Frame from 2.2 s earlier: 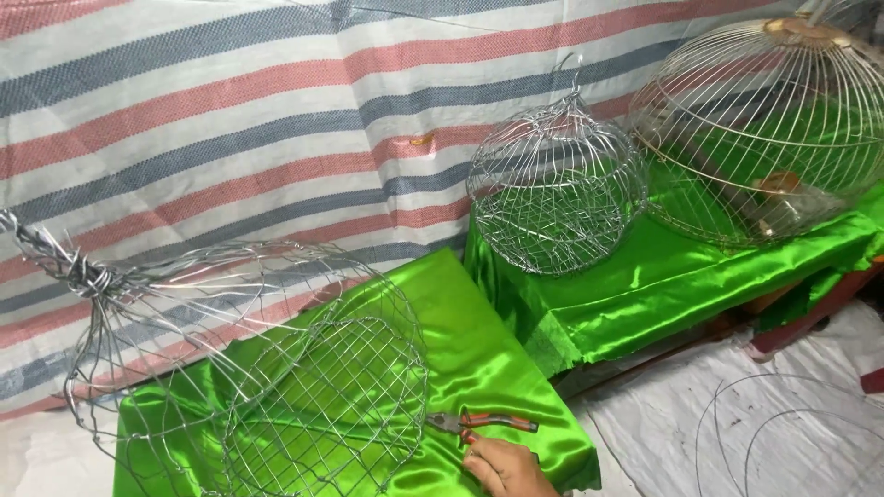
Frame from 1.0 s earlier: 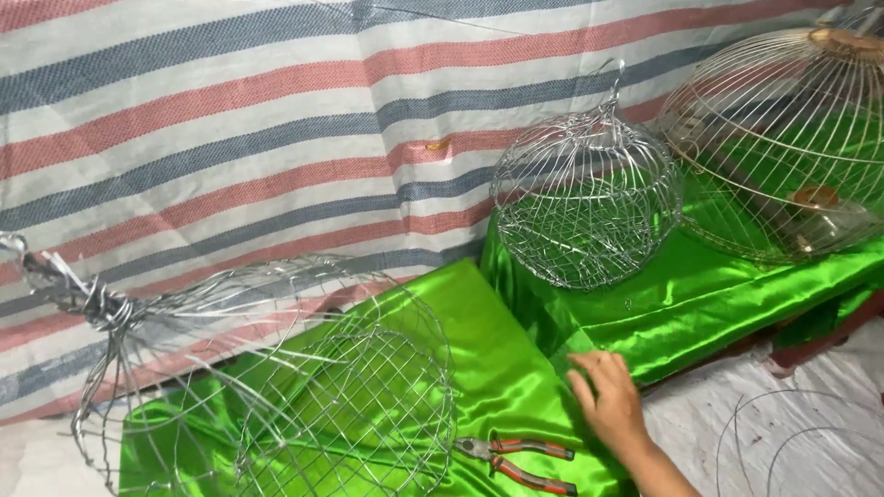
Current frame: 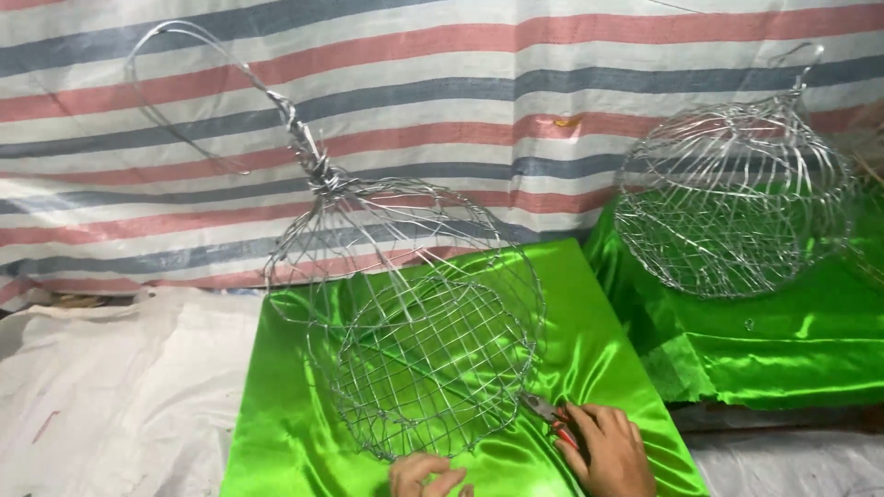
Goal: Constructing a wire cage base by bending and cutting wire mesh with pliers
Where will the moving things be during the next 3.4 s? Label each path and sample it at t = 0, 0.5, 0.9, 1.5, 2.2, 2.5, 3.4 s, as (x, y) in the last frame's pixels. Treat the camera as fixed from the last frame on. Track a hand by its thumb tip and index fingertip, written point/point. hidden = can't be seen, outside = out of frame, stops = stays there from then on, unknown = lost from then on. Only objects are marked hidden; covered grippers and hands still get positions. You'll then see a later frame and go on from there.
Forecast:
large wire cage with long hook: (407, 315) (407, 315) (392, 301) (388, 303) (387, 304) (389, 306) (394, 307)
left hand: (475, 483)/(464, 471) (411, 436)/(392, 413) (416, 428)/(392, 414) (417, 426)/(390, 420) stops
right hand: (558, 444)/(571, 405) (554, 443)/(567, 400) (555, 434)/(567, 392) (512, 388)/(512, 382) (516, 375)/(512, 383) (511, 370)/(502, 378) (525, 354)/(528, 374)

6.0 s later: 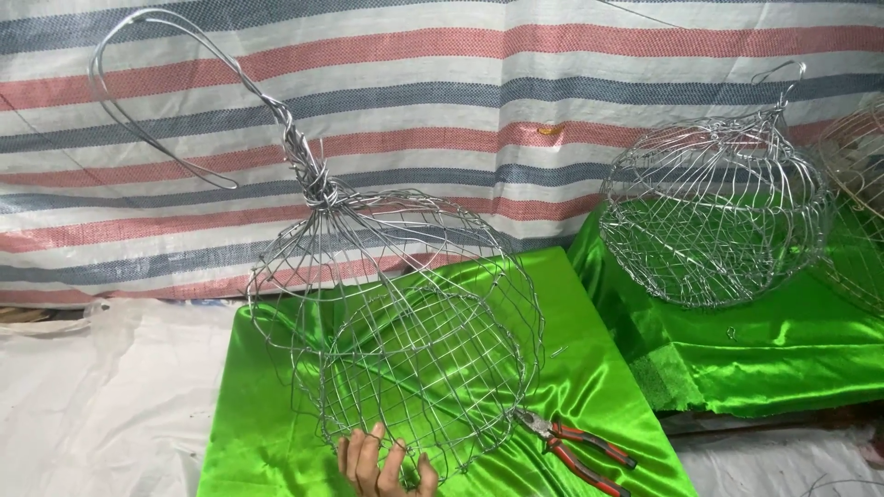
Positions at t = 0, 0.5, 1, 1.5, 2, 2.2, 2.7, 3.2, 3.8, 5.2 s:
large wire cage with long hook: (401, 329) (405, 331) (411, 321) (409, 323) (423, 318) (422, 320) (393, 326) (391, 329) (418, 332) (406, 373)
small wire offcut: hidden hidden hidden hidden (489, 408) (504, 404) (715, 319) (735, 335) stops
left hand: (417, 451)/(396, 442) (415, 453)/(397, 446) (417, 450)/(403, 445) (418, 450)/(403, 445) (423, 448)/(406, 442) (423, 447)/(403, 440) (412, 449)/(392, 442) (432, 470)/(388, 444) (372, 359)/(284, 319) (349, 207)/(365, 183)

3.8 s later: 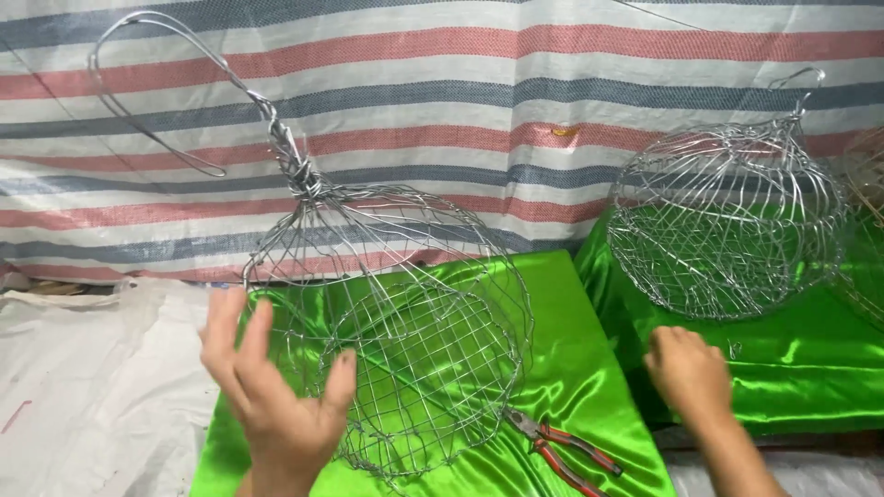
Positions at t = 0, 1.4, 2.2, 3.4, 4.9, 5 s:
large wire cage with long hook: (391, 324) (369, 361) (382, 358) (371, 365) (388, 365) (387, 364)
red-handled pliers: (547, 438) (548, 436) (547, 437) (586, 466) (546, 473) (547, 468)
left hand: (345, 347)/(261, 303) (320, 201)/(338, 179) (351, 228)/(310, 217) (329, 234)/(303, 208) (328, 235)/(304, 199) (325, 236)/(306, 200)
right hand: (651, 358)/(656, 352) (589, 461)/(591, 437) (565, 482)/(570, 459) (594, 496)/(555, 467) (549, 477)/outside (550, 472)/outside

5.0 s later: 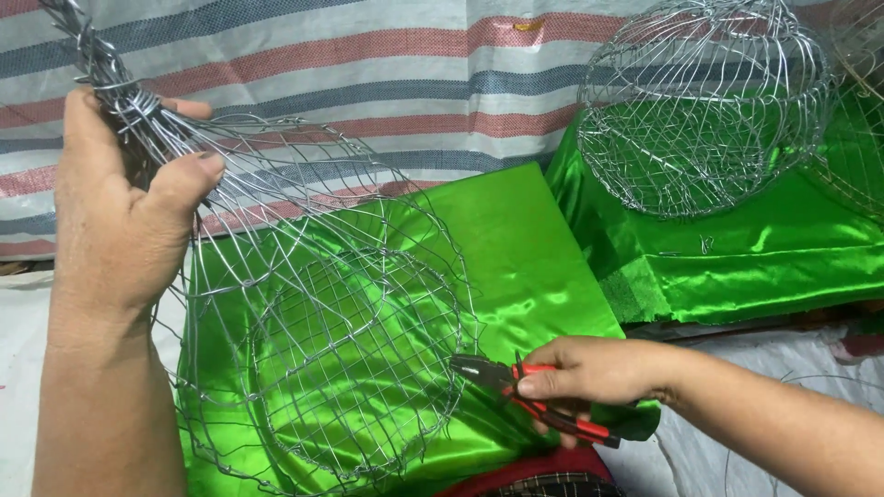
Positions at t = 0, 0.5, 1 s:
red-handled pliers: (517, 385) (521, 382) (514, 453)
right hand: (519, 389)/(534, 411) (528, 391)/(539, 420) (532, 462)/(504, 476)

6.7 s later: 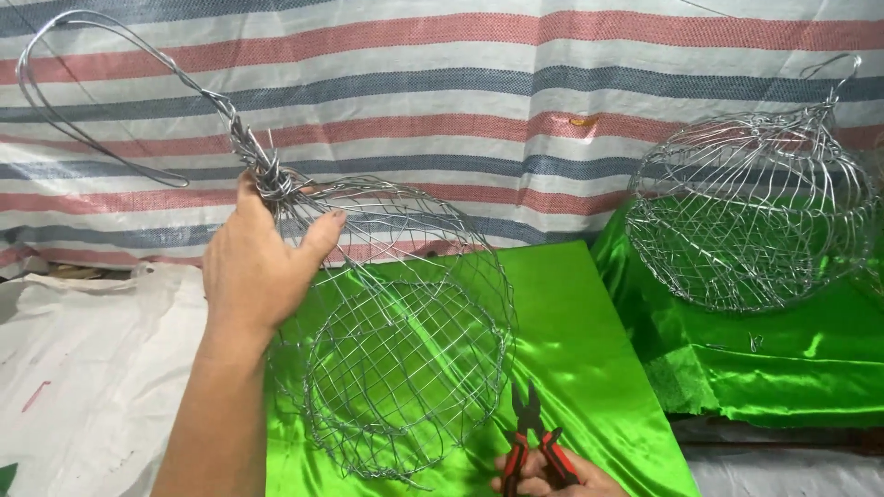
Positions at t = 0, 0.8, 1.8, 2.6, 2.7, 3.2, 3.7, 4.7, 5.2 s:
large wire cage with long hook: (389, 320) (385, 320) (388, 313) (367, 311) (367, 311) (367, 312) (368, 315) (384, 299) (382, 299)
red-handled pliers: hidden (525, 403) (516, 431) (455, 483) (454, 483) (463, 468) (476, 441) (526, 389) (512, 381)
left hand: (339, 213)/(285, 220) (336, 212)/(280, 217) (337, 210)/(284, 201) (339, 206)/(279, 178) (338, 206)/(279, 177) (341, 201)/(283, 172) (317, 143)/(299, 167) (372, 187)/(330, 203) (367, 187)/(325, 210)

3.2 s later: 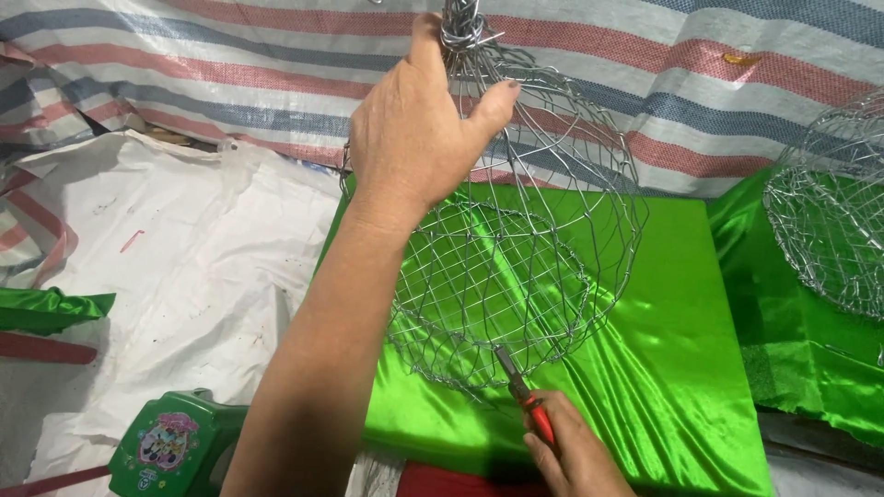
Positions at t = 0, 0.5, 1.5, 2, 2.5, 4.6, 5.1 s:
large wire cage with long hook: (500, 218) (505, 221) (518, 208) (518, 208) (534, 209) (357, 204) hidden
red-handled pliers: (526, 396) (544, 375) (607, 341) (593, 329) (585, 333) (636, 402) (636, 402)
small silver wire cage: (837, 210) (837, 210) (837, 210) (837, 210) (837, 210) outside outside
left hand: (511, 80)/(443, 34) outside/(470, 27) (542, 71)/(484, 84) (540, 69)/(478, 91) (547, 68)/(495, 66) (295, 192)/(298, 176) unknown
right hand: (525, 439)/(520, 403) (546, 418)/(554, 388) (602, 373)/(596, 352) (600, 376)/(596, 333) (582, 373)/(582, 361) outside outside

